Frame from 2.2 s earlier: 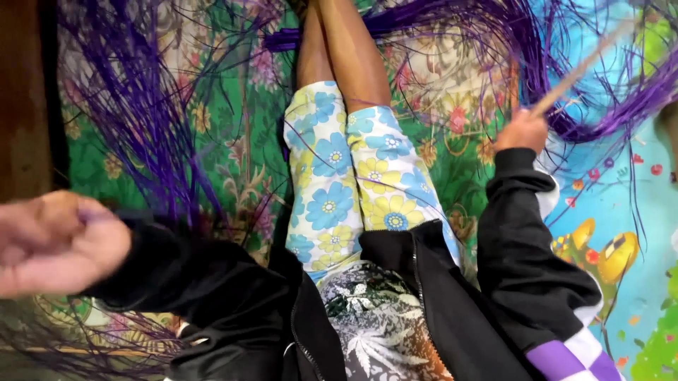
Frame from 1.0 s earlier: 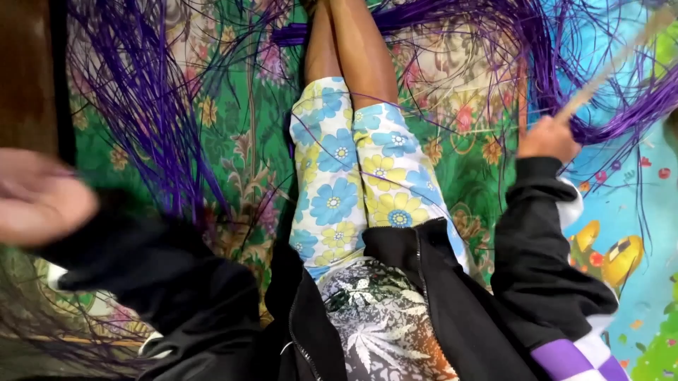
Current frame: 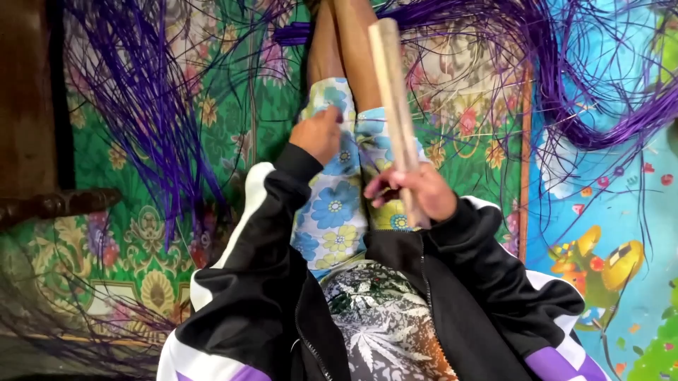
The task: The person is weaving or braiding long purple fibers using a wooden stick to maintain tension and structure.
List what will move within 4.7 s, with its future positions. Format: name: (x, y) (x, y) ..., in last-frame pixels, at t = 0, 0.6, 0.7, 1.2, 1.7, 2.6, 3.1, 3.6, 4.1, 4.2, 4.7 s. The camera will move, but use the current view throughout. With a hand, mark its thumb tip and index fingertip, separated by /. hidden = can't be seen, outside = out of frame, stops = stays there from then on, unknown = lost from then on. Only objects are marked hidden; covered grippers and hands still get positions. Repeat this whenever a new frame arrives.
wooden stick: (397, 119) (456, 85) (441, 87) (435, 85) (554, 65) (434, 70) (444, 73) (500, 62) (617, 72) (648, 84) (432, 94)
few thin purple strands: (366, 132) (399, 167) (399, 168) (399, 184) (400, 195) (406, 144) (407, 154) (414, 166) (347, 141) (358, 135) (387, 165)
left hand: (338, 127)/(335, 119) (378, 174)/(378, 178) (381, 172)/(378, 175) (399, 189)/(388, 195) (339, 247)/(326, 259) (397, 161)/(399, 147) (403, 160)/(401, 161) (390, 197)/(389, 217) (114, 159)/(127, 170) (173, 154)/(182, 167) (392, 186)/(378, 191)
right hand: (396, 178)/(395, 190) (414, 134)/(413, 152) (413, 139)/(398, 158) (406, 133)/(414, 142) (503, 98)/(515, 104) (409, 120)/(413, 123) (408, 124)/(413, 125) (457, 97)/(462, 109) (563, 107)/(576, 110) (604, 106)/(600, 111) (398, 160)/(385, 171)

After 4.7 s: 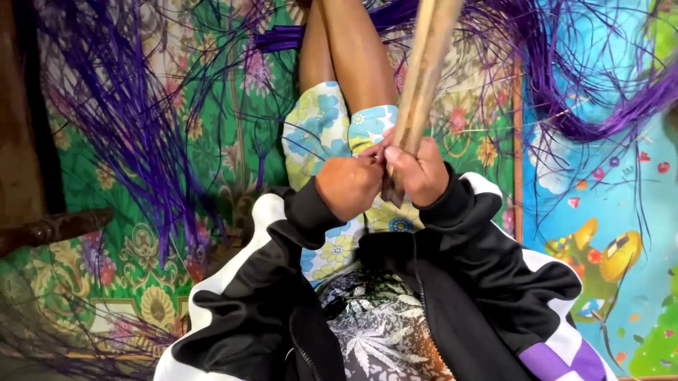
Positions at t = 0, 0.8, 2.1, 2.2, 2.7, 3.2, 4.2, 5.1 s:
wooden stick: (421, 85) (479, 46) (459, 50) (473, 47) (522, 50) (569, 66) (592, 70) (481, 71)
few thin purple strands: (379, 159) (389, 185) (407, 147) (413, 152) (378, 160) (273, 175) (422, 152) (404, 159)
left hand: (386, 180)/(372, 185) (345, 271)/(348, 268) (405, 158)/(395, 159) (410, 170)/(400, 177) (293, 192)/(310, 196) (1, 278)/(10, 284) (371, 172)/(382, 189) (386, 175)/(389, 166)
right hand: (389, 153)/(378, 165) (441, 89)/(436, 101) (413, 100)/(423, 107) (425, 94)/(435, 102) (473, 98)/(473, 113) (511, 104)/(510, 116) (516, 86)/(496, 89) (431, 150)/(423, 117)

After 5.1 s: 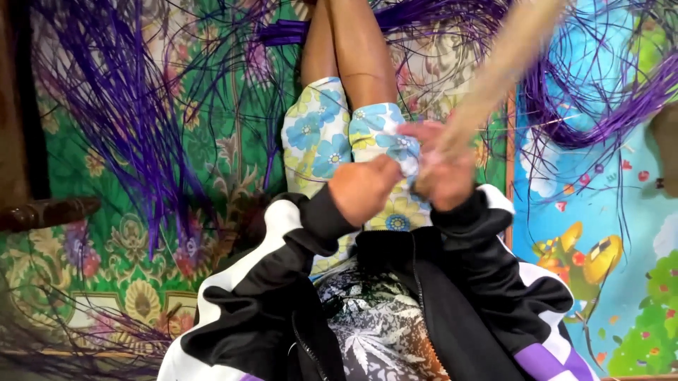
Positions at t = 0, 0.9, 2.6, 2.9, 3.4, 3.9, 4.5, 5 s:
wooden stick: (487, 85) (576, 66) hidden (525, 54) (456, 70) (457, 72) (465, 76) (452, 82)
few thin purple strands: (408, 164) (246, 117) hidden hidden hidden hidden hidden hidden
small bunch of long purple fibers: hidden hidden (388, 113) (381, 116) (377, 122) (377, 116) (377, 113) (389, 135)
left hand: (389, 179)/(393, 170) (225, 127)/(225, 119) (351, 149)/(351, 138) (350, 146)/(345, 135) (355, 150)/(345, 142) (353, 141)/(344, 142) (353, 134)/(347, 137) (373, 146)/(366, 153)
right hand: (434, 157)/(428, 125) (504, 119)/(506, 111) unknown

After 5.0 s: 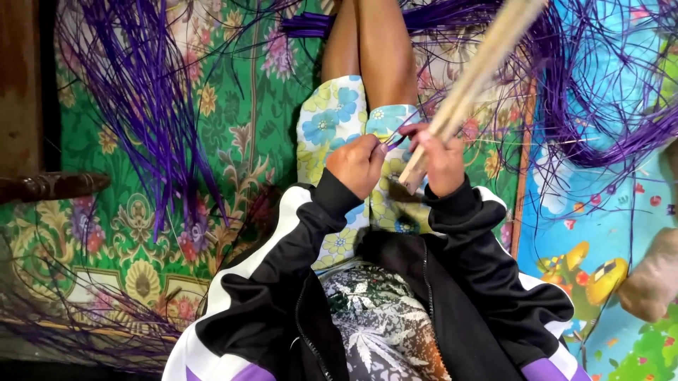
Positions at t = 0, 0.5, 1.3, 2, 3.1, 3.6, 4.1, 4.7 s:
wooden stick: (468, 87) (482, 86) (371, 80) (457, 69) (567, 56) (613, 66) (626, 59) (452, 76)
small bunch of long purple fibers: (400, 135) (407, 140) (432, 133) (402, 157) (339, 163) (307, 164) (345, 132) (413, 142)
left hand: (384, 146)/(376, 153) (388, 154)/(381, 155) (382, 164)/(375, 163) (391, 175)/(385, 191) (147, 217)/(162, 240) (62, 221)/(37, 241) unknown
right hand: (422, 138)/(413, 152) (426, 139)/(418, 138) (380, 142)/(389, 151) (413, 118)/(421, 127) (499, 108)/(500, 115) (537, 111)/(540, 113) (544, 118)/(540, 126) (414, 147)/(424, 155)

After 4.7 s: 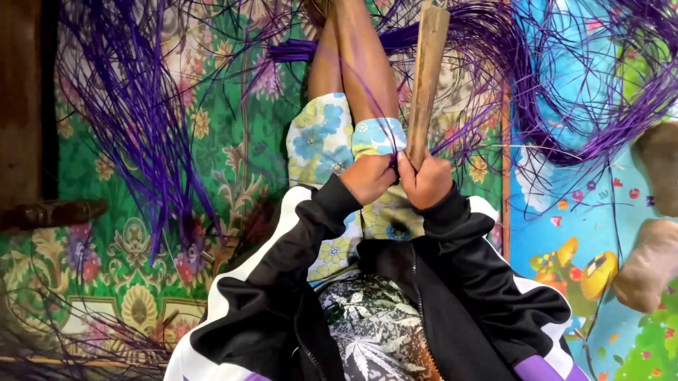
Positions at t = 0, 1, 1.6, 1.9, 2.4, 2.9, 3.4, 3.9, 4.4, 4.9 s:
wooden stick: (426, 87) (421, 94) (500, 86) (560, 91) (603, 101) (449, 101) (441, 116) (506, 99) (564, 103) (615, 111)
small bunch of long purple fibers: (396, 150) (392, 155) (404, 197) (402, 208) (371, 195) (422, 142) (420, 154) (422, 198) (427, 216) (389, 247)
left hand: (397, 172)/(393, 178) (393, 180)/(387, 178) (391, 219)/(379, 224) (365, 242)/(345, 251) (290, 215)/(293, 209) (427, 166)/(421, 164) (418, 185)/(412, 183) (410, 215)/(404, 226) (385, 252)/(381, 267) (346, 272)/(343, 285)
right hand: (396, 155)/(407, 163) (396, 152)/(409, 158) (454, 131)/(463, 136) (503, 128)/(512, 128) (546, 140)/(551, 146) (431, 155)/(448, 144) (419, 158)/(437, 159) (469, 136)/(483, 139) (530, 129)/(536, 130) (576, 132)/(594, 123)

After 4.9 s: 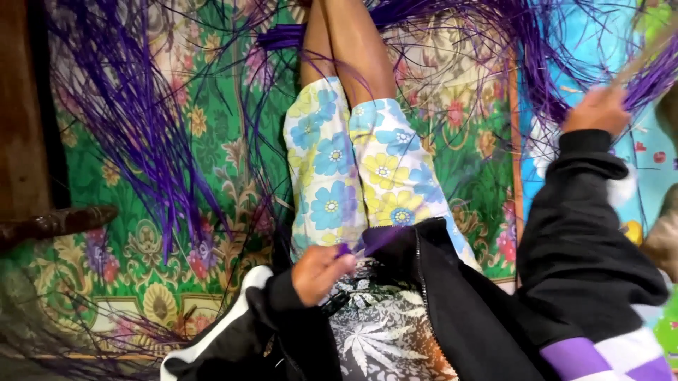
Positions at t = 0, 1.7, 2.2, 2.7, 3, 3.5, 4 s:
wooden stick: (641, 58) hidden hidden (416, 86) (408, 106) (436, 84) outside
small bunch of long purple fibers: (397, 228) (379, 171) (82, 79) hidden hidden hidden hidden
left hand: (352, 256)/(351, 269) (301, 102)/(303, 107) (111, 95)/(85, 99) (204, 210)/(196, 208) (205, 223)/(199, 222) (285, 148)/(280, 140) (373, 122)/(372, 112)

